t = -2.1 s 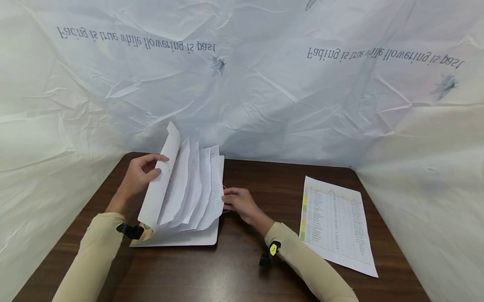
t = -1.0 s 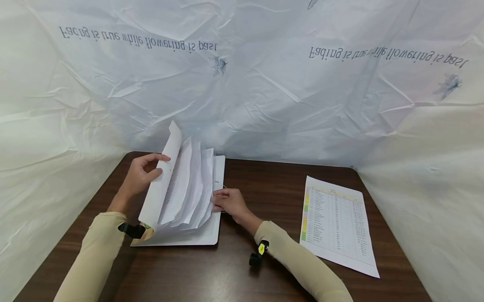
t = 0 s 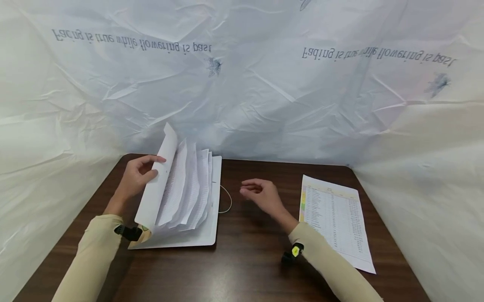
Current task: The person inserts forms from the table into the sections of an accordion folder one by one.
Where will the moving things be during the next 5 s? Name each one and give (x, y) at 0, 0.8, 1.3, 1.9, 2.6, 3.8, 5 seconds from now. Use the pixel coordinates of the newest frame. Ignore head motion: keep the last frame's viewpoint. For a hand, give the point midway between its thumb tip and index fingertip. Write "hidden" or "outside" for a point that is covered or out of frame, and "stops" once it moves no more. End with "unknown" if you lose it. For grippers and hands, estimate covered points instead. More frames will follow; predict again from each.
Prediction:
printed form with yellow and green margin: (334, 221) (334, 221) (334, 221) (334, 221) (332, 220) (328, 214) (318, 195)
right hand: (243, 188) (312, 187) (343, 197) (364, 213) (365, 220) (361, 214) (349, 197)

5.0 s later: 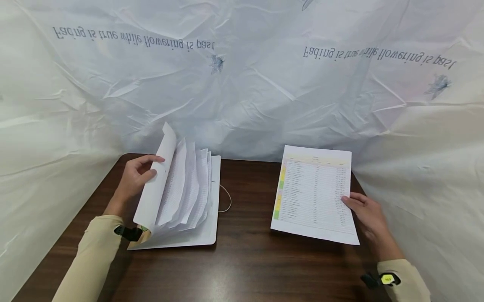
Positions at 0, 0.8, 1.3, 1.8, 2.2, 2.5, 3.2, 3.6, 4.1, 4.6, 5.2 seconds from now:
accordion folder with cartoon cover: (177, 195) (178, 199) (177, 183) (177, 191) (178, 195) (178, 196) (177, 189) stops
printed form with yellow and green margin: (315, 192) (288, 190) (266, 185) (259, 190) (254, 193) (250, 195) (242, 189) stops
left hand: (157, 166) (159, 170) (161, 154) (160, 161) stops
right hand: (347, 197) (319, 189) (295, 183) (287, 184) (282, 186) (278, 186) (268, 179) (267, 177) (268, 180) (267, 180) (265, 178)

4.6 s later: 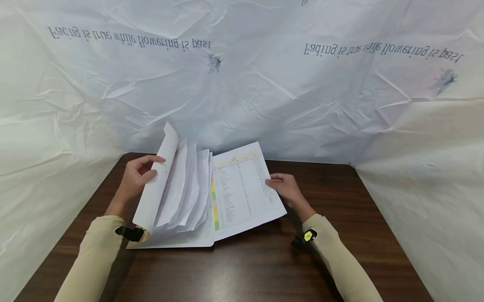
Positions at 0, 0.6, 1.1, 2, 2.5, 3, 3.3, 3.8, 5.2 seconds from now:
printed form with yellow and green margin: (243, 191) (240, 190) (239, 192) (233, 190) (224, 190) (218, 191) (215, 191) (213, 193) (209, 197)
right hand: (267, 180) (265, 178) (264, 180) (259, 180) (256, 183) (248, 185) (244, 186) (234, 188) (214, 190)

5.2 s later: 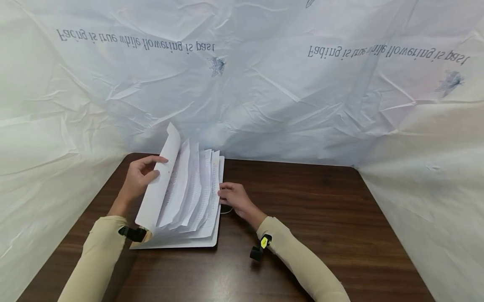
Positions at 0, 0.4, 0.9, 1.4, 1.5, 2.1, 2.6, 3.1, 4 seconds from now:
left hand: (161, 166) (160, 167) (161, 167) (165, 166) (167, 166) (176, 168) (184, 171) (197, 177) (214, 189)
right hand: (217, 191) (213, 191) (211, 191) (217, 190) (220, 190) (226, 201) (221, 214) (222, 214) unknown

